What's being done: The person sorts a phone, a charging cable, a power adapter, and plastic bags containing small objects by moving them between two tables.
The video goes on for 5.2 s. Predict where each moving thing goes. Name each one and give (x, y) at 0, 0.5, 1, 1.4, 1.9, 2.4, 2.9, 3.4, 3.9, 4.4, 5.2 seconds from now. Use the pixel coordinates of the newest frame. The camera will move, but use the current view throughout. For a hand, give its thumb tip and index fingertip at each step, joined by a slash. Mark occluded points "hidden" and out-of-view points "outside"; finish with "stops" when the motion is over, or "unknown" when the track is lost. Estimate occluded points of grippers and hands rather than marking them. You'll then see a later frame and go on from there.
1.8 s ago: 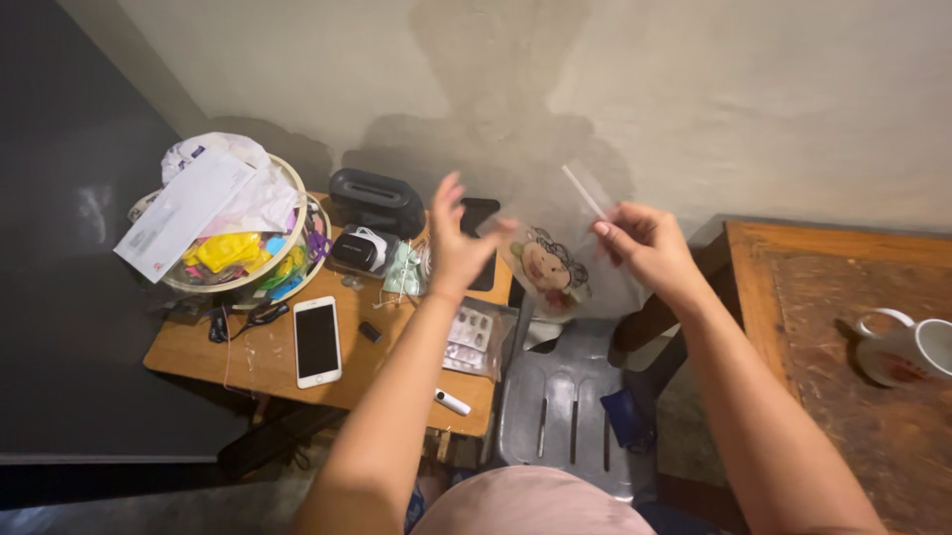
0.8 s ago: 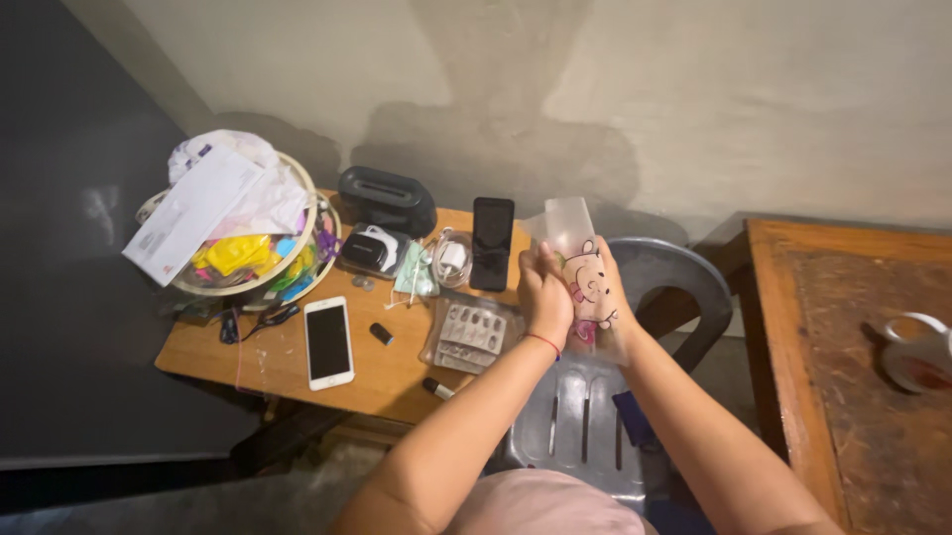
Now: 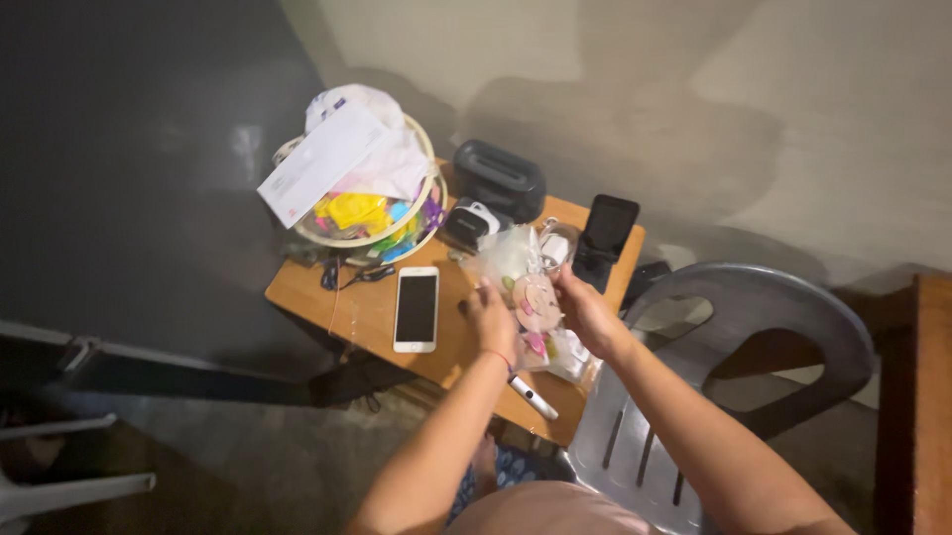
clear pouch with cartoon print: (527, 294) (479, 288) (449, 329) (475, 334) (535, 332) (543, 349) stops
zip pouch with pill blister packs: (565, 351) (565, 351) (551, 337) (563, 317) (600, 288) (593, 321) (575, 298) (573, 306) (559, 295) (536, 324) (532, 323)
left hand: (484, 281)/(482, 284) (466, 286)/(461, 276) (440, 333)/(437, 325) (464, 344)/(461, 334) (531, 348)/(531, 341) (573, 320)/(555, 271) (570, 277)/(564, 259) (575, 259)/(571, 253) (513, 272)/(510, 269) (515, 290)/(510, 286) (528, 301)/(520, 293)
right hand: (562, 280)/(542, 284) (561, 277)/(566, 268) (584, 349)/(605, 311) (603, 311)/(607, 301) (628, 280)/(625, 267) (602, 301)/(596, 277) (596, 264)/(600, 263) (589, 249)/(593, 248) (625, 258)/(627, 256) (589, 297)/(589, 292) (560, 301)/(556, 294)

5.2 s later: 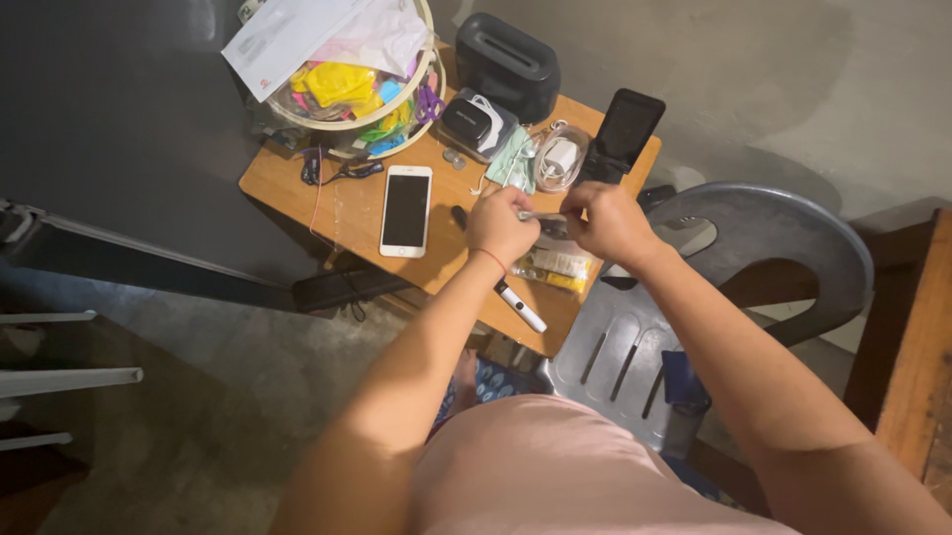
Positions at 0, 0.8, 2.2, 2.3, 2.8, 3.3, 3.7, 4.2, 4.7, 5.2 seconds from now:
zip pouch with pill blister packs: (550, 235) (579, 209) (557, 182) (551, 181) (563, 191) (575, 190) (560, 191) (551, 191) (549, 222) (549, 221)
left hand: (535, 219)/(528, 210) (595, 197)/(588, 183) (558, 202)/(553, 177) (552, 205)/(552, 184) (553, 200)/(559, 192) (554, 204)/(559, 190) (562, 209)/(577, 204) (554, 212)/(564, 201) (537, 177)/(532, 161) (549, 173)/(547, 172)
right hand: (572, 220)/(568, 213) (570, 232)/(572, 217) (627, 178)/(601, 171) (627, 159)/(604, 162) (611, 179)/(597, 161) (631, 168)/(624, 155) (604, 163)/(587, 159) (585, 156)/(587, 140) (580, 196)/(578, 187) (560, 182)/(557, 177)

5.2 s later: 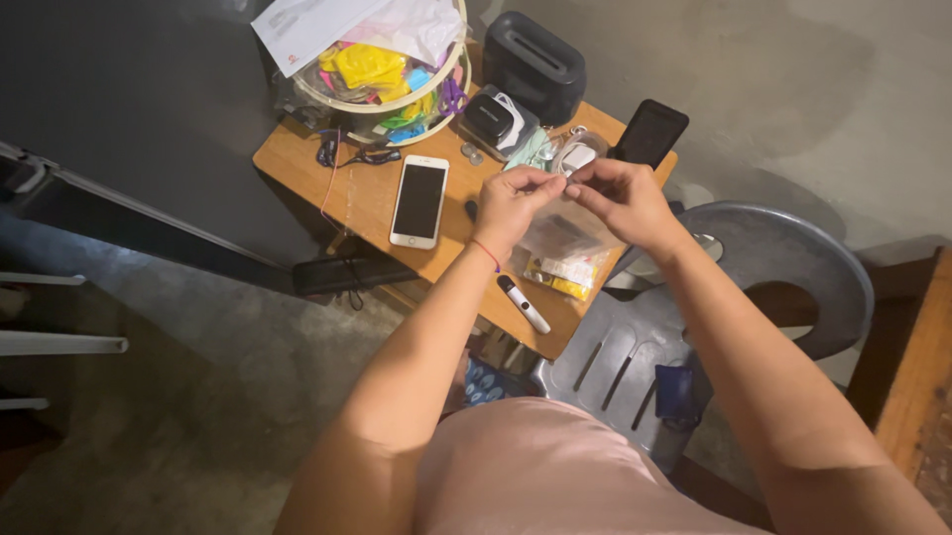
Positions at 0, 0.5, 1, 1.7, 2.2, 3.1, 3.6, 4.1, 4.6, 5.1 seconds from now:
zip pouch with pill blister packs: (565, 226) (549, 223) (563, 262) (537, 247) (497, 249) (538, 258) stops
small empty clear plastic bag: (359, 195) (359, 195) (359, 195) (359, 195) (359, 195) (359, 225) (530, 205) (839, 385) outside hidden
left hand: (562, 182)/(560, 181) (499, 159)/(495, 162) (565, 252)/(563, 221) (553, 266)/(552, 230) (451, 218)/(444, 196) (370, 242)/(369, 243) (522, 249)/(519, 244) (771, 360)/(760, 345) (749, 386)/(743, 389) (652, 238)/(648, 238)
right hand: (571, 192)/(569, 187) (613, 212)/(613, 215) (604, 229)/(610, 218) (546, 270)/(551, 234) (520, 247)/(532, 215) (401, 209)/(407, 218) (548, 228)/(544, 218) (815, 400)/(827, 393) (930, 508)/outside (715, 247)/(723, 245)

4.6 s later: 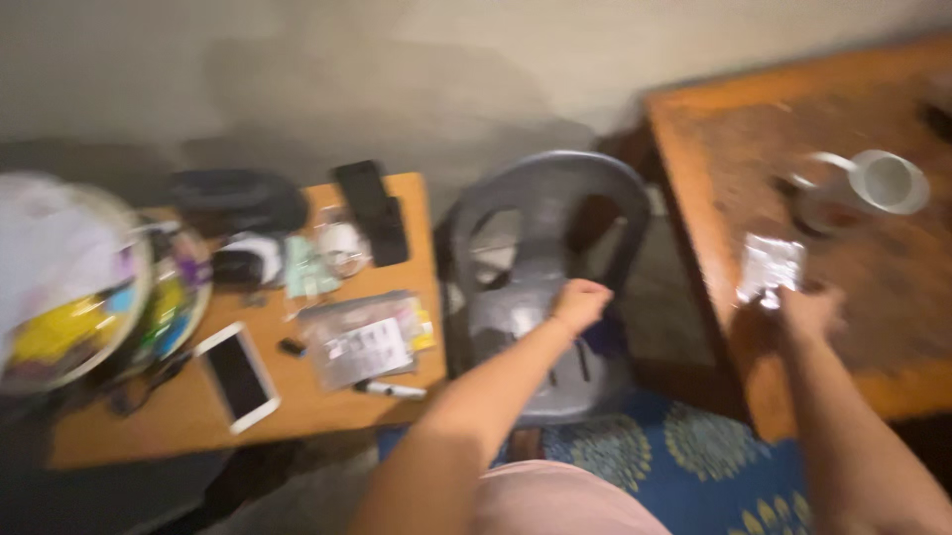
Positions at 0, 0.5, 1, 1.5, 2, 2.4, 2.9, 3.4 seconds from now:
small empty clear plastic bag: (771, 270) hidden hidden hidden hidden hidden hidden (669, 272)
white envelope: hidden hidden outside outside outside (248, 211) (346, 264) (321, 179)
left hand: (610, 294)/(610, 299) (445, 243)/(445, 244) (92, 245)/(43, 217) (1, 240)/outside (142, 233)/(111, 199) (302, 204)/(306, 195) (387, 245)/(400, 236) (317, 167)/(320, 152)
right hand: (779, 289)/(822, 282) (497, 215)/(506, 207) (175, 208)/(181, 205) (125, 195)/(141, 198) (141, 174)/(139, 154) (367, 201)/(363, 190) (481, 215)/(501, 180) (465, 162)/(465, 148)

